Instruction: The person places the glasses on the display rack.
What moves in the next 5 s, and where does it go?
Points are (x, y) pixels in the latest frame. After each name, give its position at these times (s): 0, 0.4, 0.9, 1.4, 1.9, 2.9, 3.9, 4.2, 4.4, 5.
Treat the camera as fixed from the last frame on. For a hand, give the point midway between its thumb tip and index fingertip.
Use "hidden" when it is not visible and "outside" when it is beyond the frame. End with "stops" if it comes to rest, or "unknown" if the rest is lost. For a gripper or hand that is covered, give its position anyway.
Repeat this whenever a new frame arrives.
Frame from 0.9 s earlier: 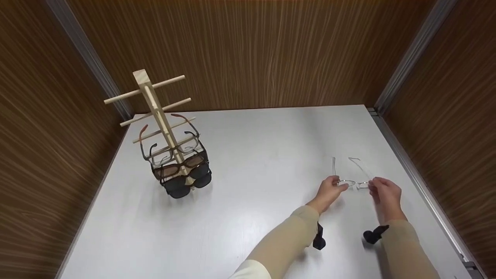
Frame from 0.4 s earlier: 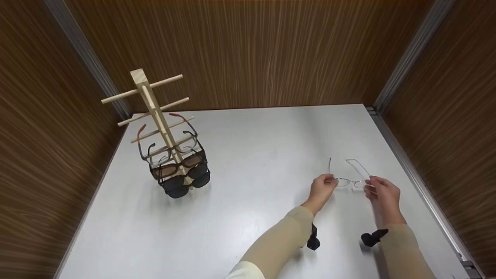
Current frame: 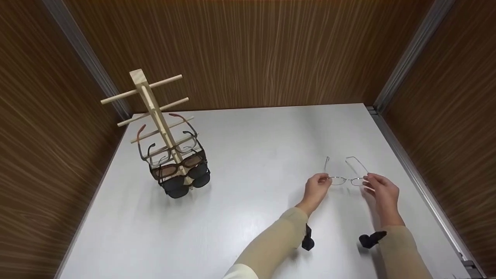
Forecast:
thin silver wire-frame glasses: (348, 180) (340, 178) (331, 177) (325, 179) (319, 183) (303, 179) (282, 175) (274, 173) (268, 173) (258, 169)
left hand: (334, 175) (326, 172) (318, 170) (311, 172) (304, 174) (288, 171) (266, 170) (257, 170) (252, 170) (239, 169)
right hand: (370, 173) (362, 172) (353, 170) (348, 173) (342, 175) (328, 171) (307, 166) (300, 164) (295, 163) (284, 157)

